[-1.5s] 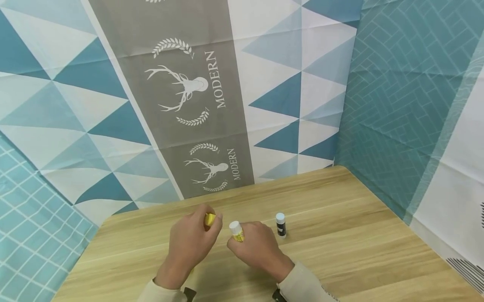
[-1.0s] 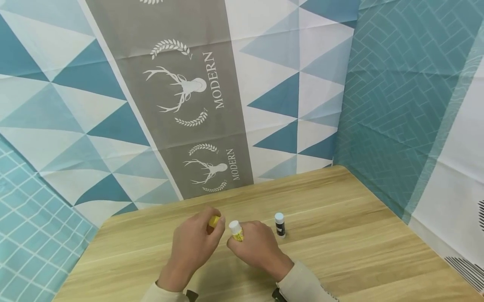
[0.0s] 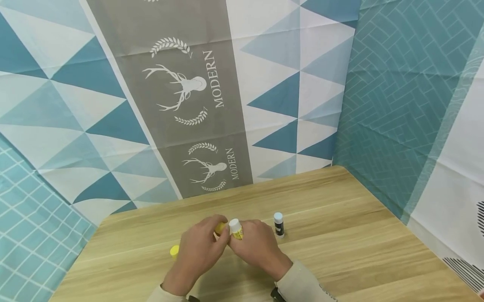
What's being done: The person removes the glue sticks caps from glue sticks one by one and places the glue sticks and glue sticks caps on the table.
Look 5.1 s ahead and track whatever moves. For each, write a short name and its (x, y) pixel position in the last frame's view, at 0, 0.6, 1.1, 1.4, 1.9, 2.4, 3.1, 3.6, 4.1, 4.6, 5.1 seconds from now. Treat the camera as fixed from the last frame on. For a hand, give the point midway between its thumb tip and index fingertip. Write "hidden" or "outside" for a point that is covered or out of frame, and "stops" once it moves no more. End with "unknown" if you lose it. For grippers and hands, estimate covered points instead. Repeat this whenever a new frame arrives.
yellow glue stick cap: (220, 228) (221, 230) (225, 237) (229, 240) (233, 245) (236, 248) (238, 255) (241, 256) (241, 257) (242, 260) (243, 264)
left hand: (222, 230) (221, 232) (227, 240) (230, 242) (232, 250) (234, 254) (238, 259) (239, 261) (238, 261) (239, 264) (242, 268)

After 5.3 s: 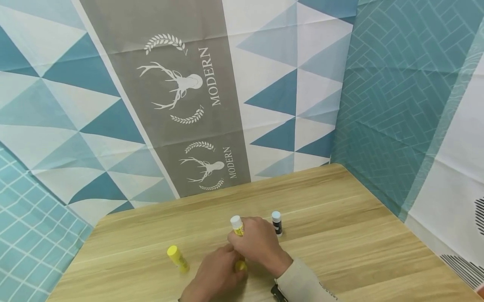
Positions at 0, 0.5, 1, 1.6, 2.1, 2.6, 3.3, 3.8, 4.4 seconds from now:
left hand: (240, 270) (240, 276) (240, 275) (241, 276) (235, 281) (228, 286) (224, 292) (221, 296) (220, 300)
right hand: (234, 239) (234, 240) (234, 240) (231, 241) (233, 240) (232, 240) (229, 236) (224, 237) (223, 239)

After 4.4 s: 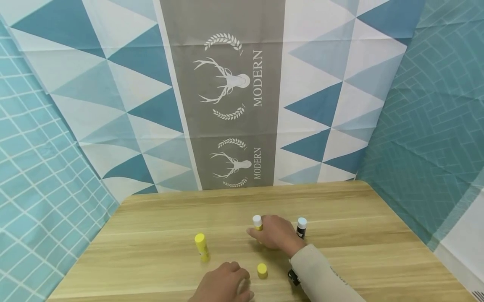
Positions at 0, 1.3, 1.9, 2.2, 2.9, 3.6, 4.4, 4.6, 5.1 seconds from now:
yellow glue stick cap: (200, 239) (200, 239) (200, 239) (200, 239) (200, 239) (201, 238) (199, 234) (210, 235) (222, 234)
left hand: (245, 293) (245, 289) (217, 266) (176, 258) (195, 244) (200, 256) (195, 250) (204, 250) (216, 246)
right hand: (251, 235) (252, 234) (262, 236) (266, 252) (248, 260) (236, 263) (220, 254) (214, 246) (212, 243)

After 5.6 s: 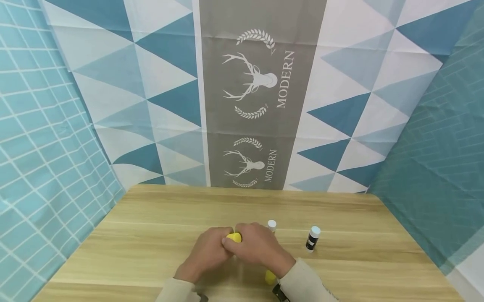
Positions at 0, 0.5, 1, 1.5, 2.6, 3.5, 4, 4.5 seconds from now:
yellow glue stick cap: (234, 237) (230, 241) (231, 244) (226, 245) stops
left hand: (226, 248) (221, 249) (223, 251) (215, 249) (218, 254) (215, 251) stops
right hand: (227, 245) (222, 249) (223, 252) (220, 252) (221, 256) (224, 254) (219, 257) (218, 256)

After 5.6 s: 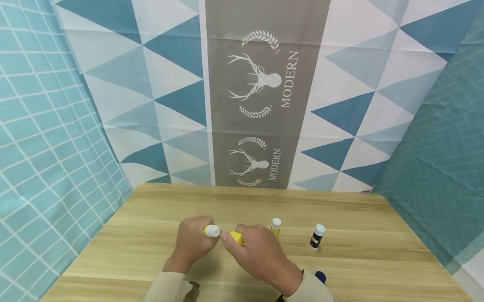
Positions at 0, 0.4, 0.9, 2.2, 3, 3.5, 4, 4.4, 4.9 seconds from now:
yellow glue stick cap: (237, 237) (237, 241) (235, 247) (233, 255) (232, 263) (230, 266) (230, 268) (230, 274) (230, 276)
left hand: (204, 235) (209, 238) (210, 239) (210, 233) (212, 235) stops
right hand: (230, 245) (229, 247) (229, 254) (227, 264) (226, 273) (224, 276) (224, 280) (227, 286) (227, 290)

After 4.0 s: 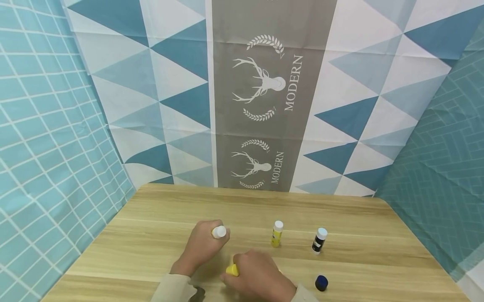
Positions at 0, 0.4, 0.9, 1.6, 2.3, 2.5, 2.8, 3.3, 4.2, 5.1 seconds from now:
yellow glue stick: (217, 232) (217, 233) (218, 232) (219, 233) (221, 232) (222, 229) (224, 228) (224, 228) (227, 234) (227, 233)
left hand: (218, 238) (217, 238) (217, 238) (218, 238) (226, 238) (229, 232) (225, 228) (226, 228) (227, 234) (225, 228)
right hand: (226, 281) (229, 287) (229, 292) (228, 293) (228, 293) (228, 293) (228, 295) (229, 295) (228, 294) (236, 293)

